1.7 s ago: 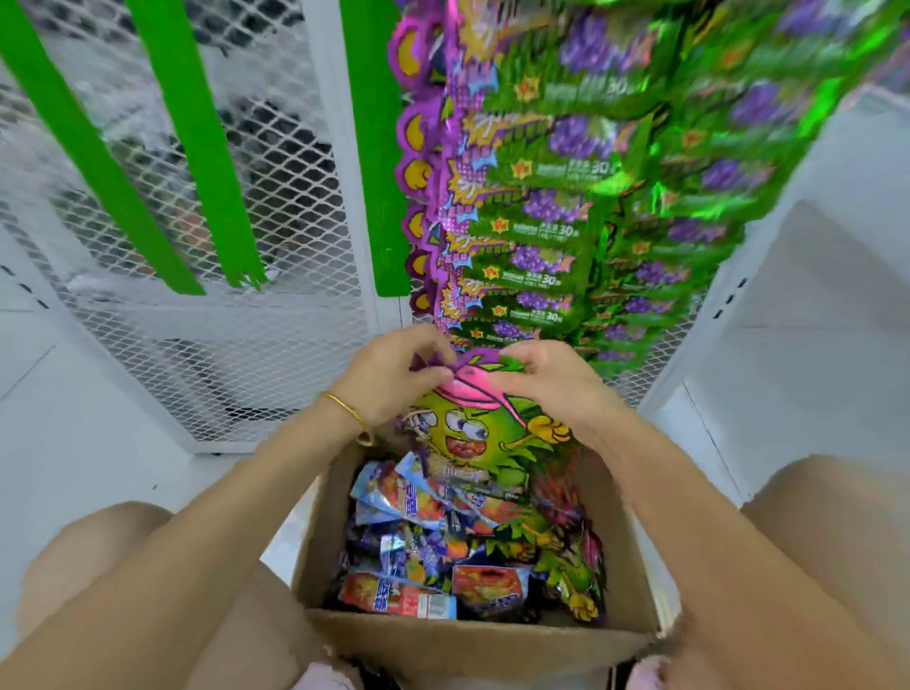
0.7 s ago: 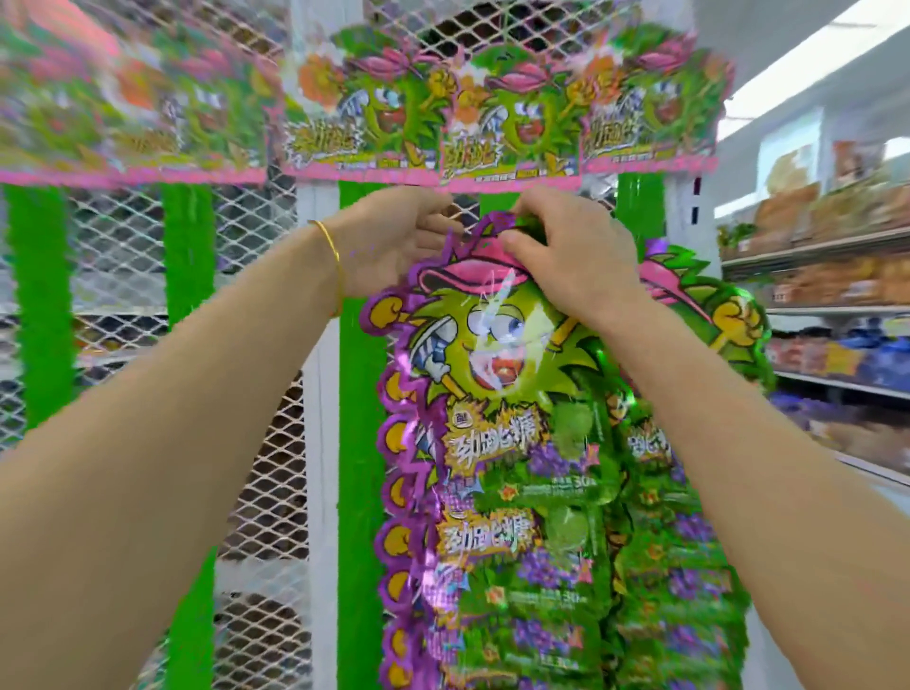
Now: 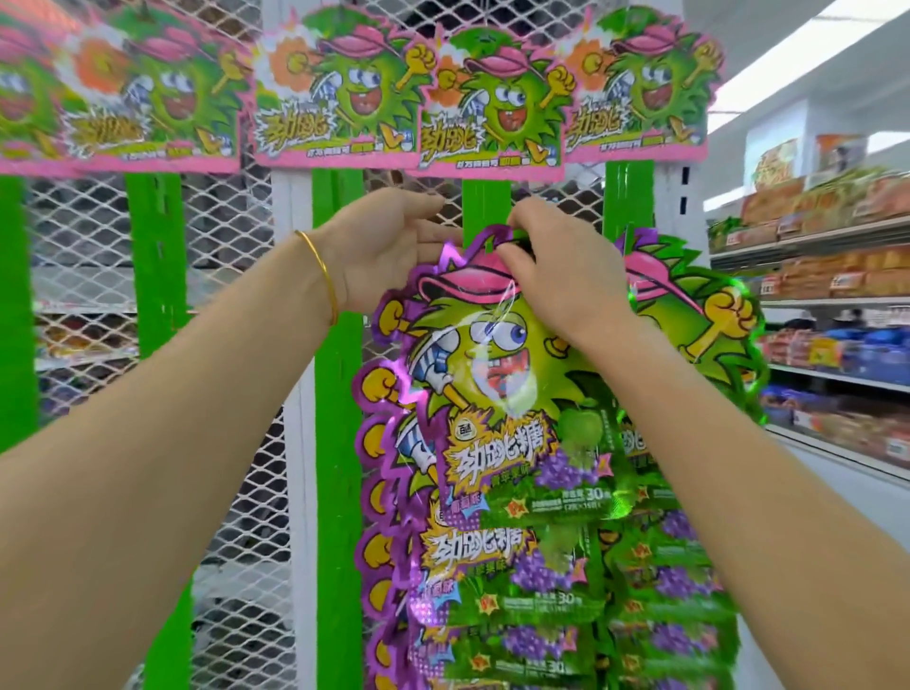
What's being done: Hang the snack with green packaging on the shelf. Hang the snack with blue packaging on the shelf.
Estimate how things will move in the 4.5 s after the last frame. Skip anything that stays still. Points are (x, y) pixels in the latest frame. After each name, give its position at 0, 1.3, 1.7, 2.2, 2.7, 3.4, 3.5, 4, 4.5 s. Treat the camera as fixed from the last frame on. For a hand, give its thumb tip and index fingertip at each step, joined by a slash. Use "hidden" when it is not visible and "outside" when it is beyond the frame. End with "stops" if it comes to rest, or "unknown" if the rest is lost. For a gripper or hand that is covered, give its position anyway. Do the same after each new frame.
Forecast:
green cartoon candy strip: (515, 477) outside stops
left hand: (444, 201)/(471, 244) outside outside outside outside outside outside outside outside
right hand: (499, 236)/(509, 220) outside outside outside outside outside outside outside outside

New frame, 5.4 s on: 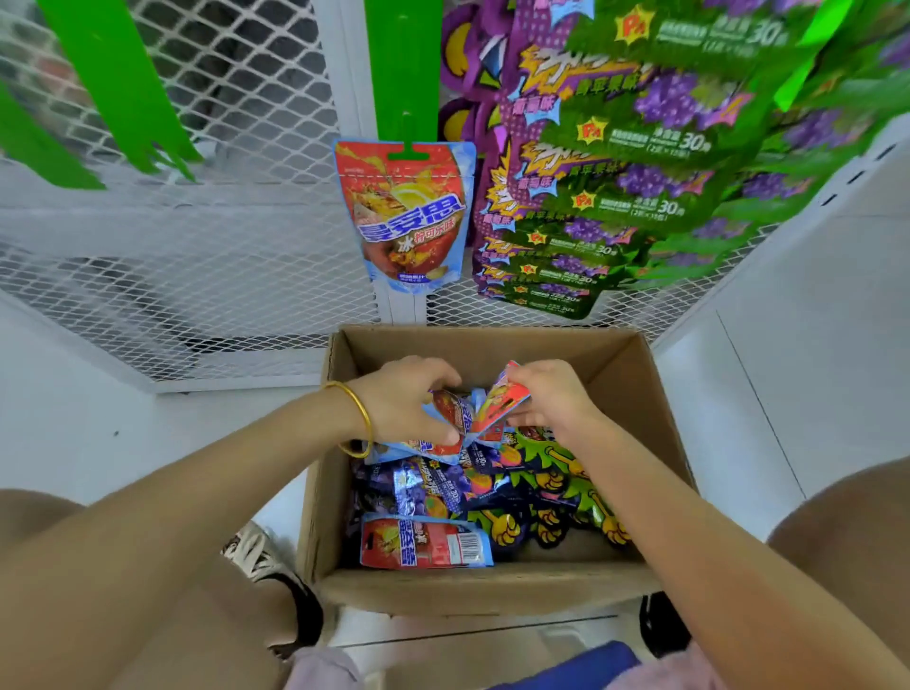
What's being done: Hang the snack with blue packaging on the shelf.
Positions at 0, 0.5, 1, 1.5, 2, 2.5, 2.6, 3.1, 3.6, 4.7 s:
blue and red candy pouch: (495, 404) (421, 373) (429, 244) (415, 185) (401, 186) (405, 195) (411, 194) (381, 175) stops
blue and red candy pouch: hidden (491, 409) (491, 409) (491, 409) (491, 409) (491, 409) (491, 409) (491, 409) (491, 406) (439, 318)
left hand: (460, 430)/(459, 373) (404, 315)/(403, 306) (376, 49)/(341, 15) (414, 3)/(403, 6) outside (372, 131)/(377, 103) (367, 139)/(374, 93) (421, 356)/(405, 302) (417, 369)/(409, 330) (411, 216)/(401, 198)
right hand: (506, 371)/(503, 389) (506, 270)/(479, 291) (452, 148)/(458, 158) (460, 79)/(454, 64) (450, 77)/(446, 56) (465, 154)/(454, 114) (501, 208)/(483, 155) (512, 436)/(528, 404) (504, 439)/(493, 427) (470, 216)/(459, 235)

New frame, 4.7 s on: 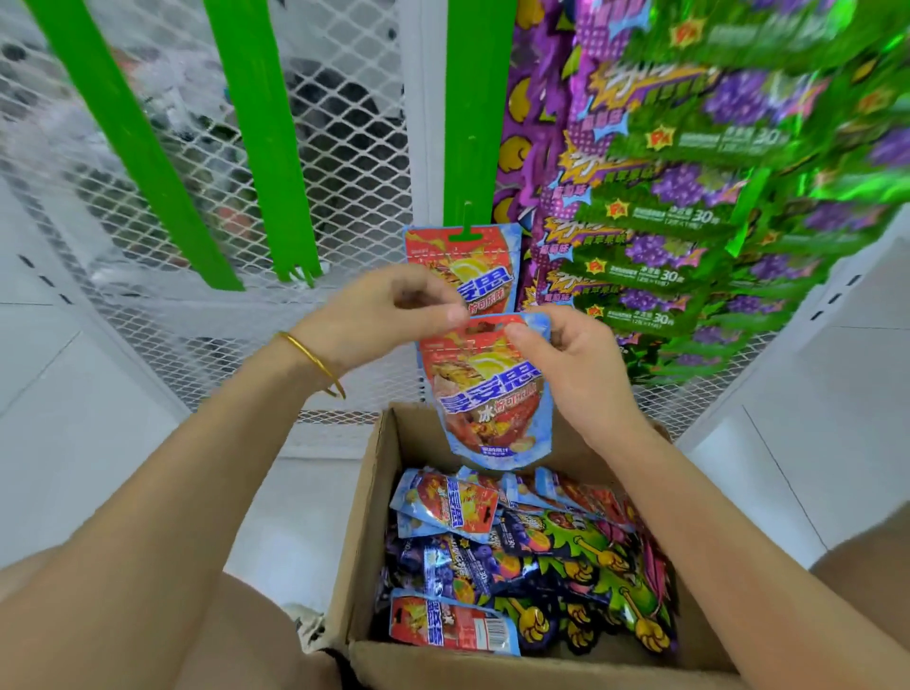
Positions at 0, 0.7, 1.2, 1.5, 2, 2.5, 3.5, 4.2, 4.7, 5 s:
blue and red candy pouch: (488, 390) (484, 250) (475, 246) (462, 268) (473, 275) (478, 280) (486, 284) (453, 261) stops
blue and red candy pouch: (580, 494) (580, 494) (580, 494) (580, 494) (580, 494) (580, 494) (580, 494) (580, 494) (581, 483) (575, 458)
left hand: (467, 320)/(462, 308) (469, 131)/(468, 126) (459, 122)/(458, 95) (467, 153)/(458, 120) (447, 217)/(457, 176) (441, 209)/(457, 154) (452, 218)/(464, 169) (464, 451)/(431, 412) (494, 466)/(471, 433) (495, 472)/(480, 439)
right hand: (509, 321)/(501, 334) (508, 153)/(517, 135) (507, 138)/(509, 122) (495, 175)/(502, 168) (510, 191)/(527, 195) (539, 211)/(540, 191) (538, 215)/(540, 192) (593, 476)/(590, 458) (541, 497)/(556, 478) (577, 463)/(573, 459)

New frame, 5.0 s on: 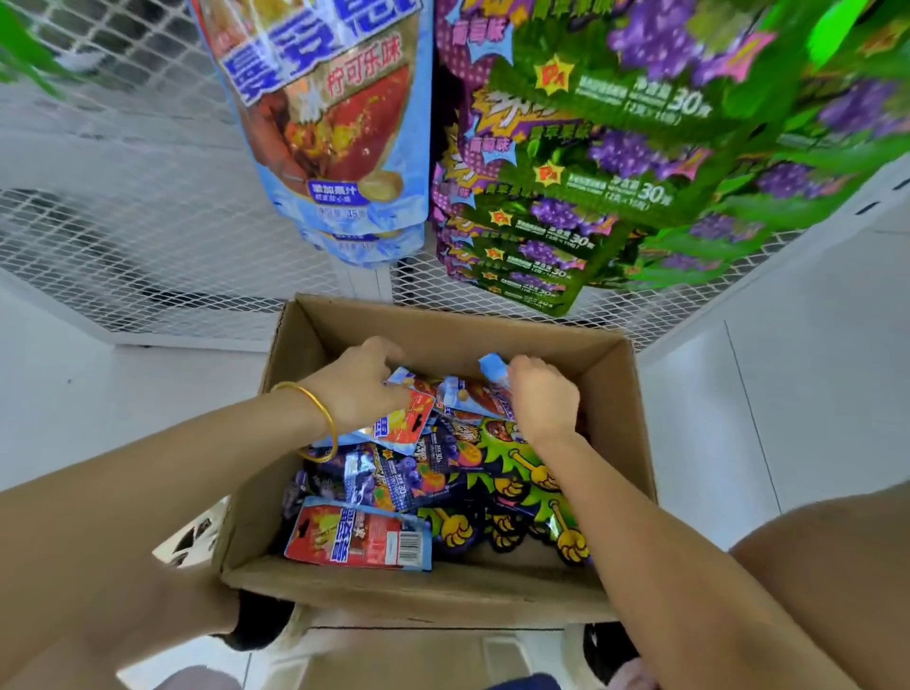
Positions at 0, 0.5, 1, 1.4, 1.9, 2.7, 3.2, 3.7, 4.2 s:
blue and red candy pouch: (509, 378) (426, 440) hidden hidden hidden hidden hidden hidden hidden
left hand: (409, 390)/(400, 348) (410, 409)/(417, 386) (340, 179)/(332, 161) outside unknown
right hand: (521, 376)/(518, 371) (476, 402)/(462, 419) (415, 147)/(408, 114) outside unknown

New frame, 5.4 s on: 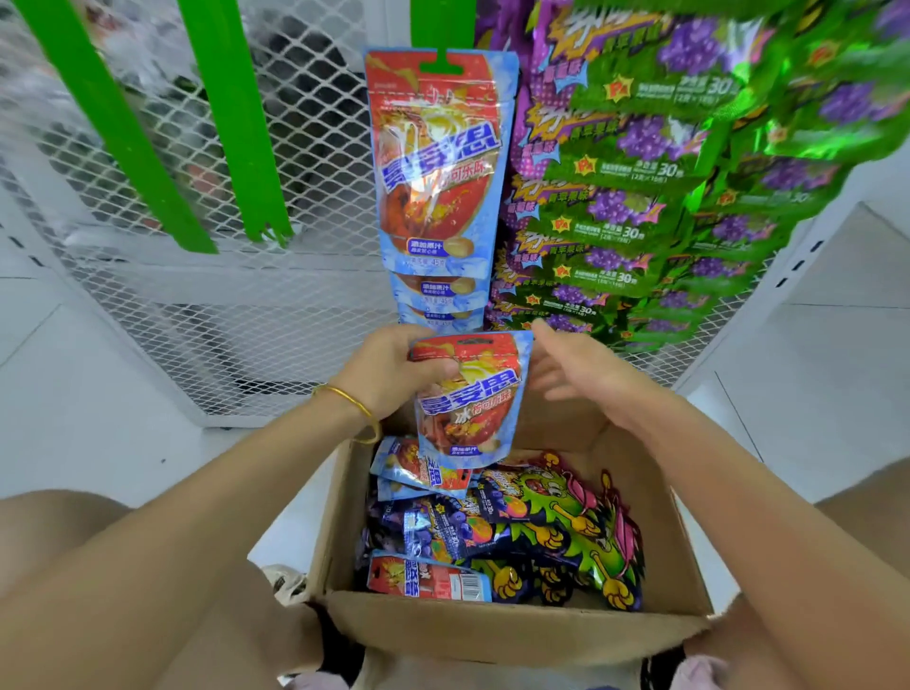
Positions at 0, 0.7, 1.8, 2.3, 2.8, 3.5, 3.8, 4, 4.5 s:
blue and red candy pouch: (471, 398) (449, 128) (435, 78) (424, 104) (436, 112) (440, 228) stops
blue and red candy pouch: (462, 424) (462, 424) (462, 424) (462, 424) (462, 424) (462, 424) (483, 441) (485, 439) (502, 436)
blue and red candy pouch: (419, 465) (419, 465) (419, 465) (419, 465) (419, 465) (419, 465) (434, 456) (433, 452) (427, 445)
left hand: (457, 363)/(460, 351) outside outside (388, 15)/outside (393, 14)/outside (443, 423)/(408, 398) (423, 431)/(409, 405) (421, 431)/(410, 407) (505, 491)/(490, 418)
right hand: (529, 319)/(513, 371) outside/(452, 11) outside outside (511, 47)/outside (518, 436)/(517, 421) (494, 467)/(503, 449) (520, 465)/(513, 455) (512, 419)/(513, 430)

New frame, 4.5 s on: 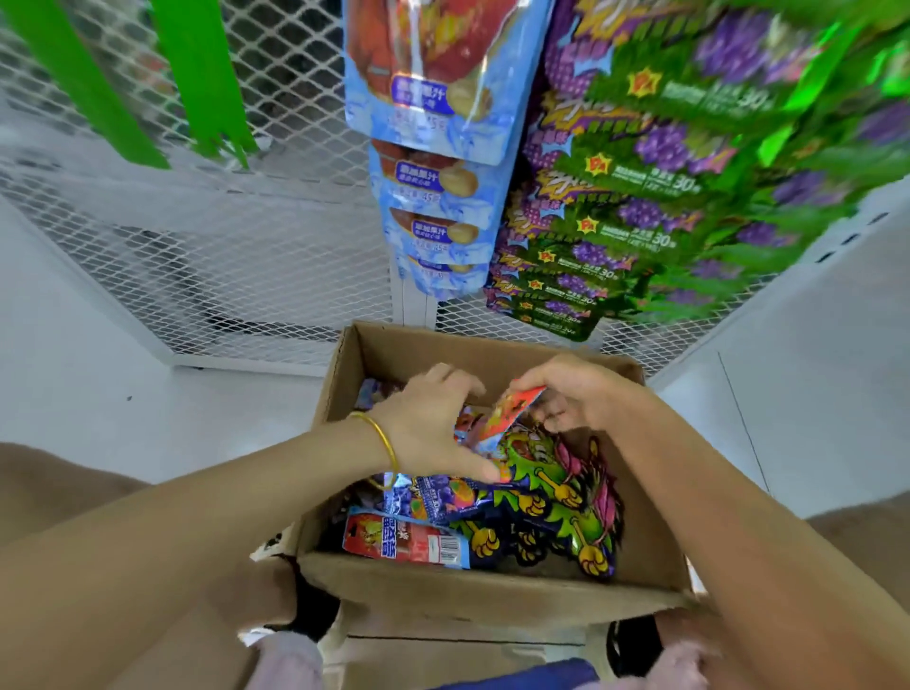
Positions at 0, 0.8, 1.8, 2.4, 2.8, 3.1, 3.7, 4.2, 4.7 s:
blue and red candy pouch: (500, 418) (473, 64) outside outside outside outside (473, 108) stops
left hand: (496, 470)/(485, 387) (465, 53)/outside outside outside outside outside (345, 329)/(361, 317) (376, 351)/(381, 333) (409, 351)/(411, 342)
right hand: (508, 387)/(509, 401) outside outside outside outside outside (436, 433)/(446, 411) (435, 376)/(439, 393) (488, 321)/(479, 364)

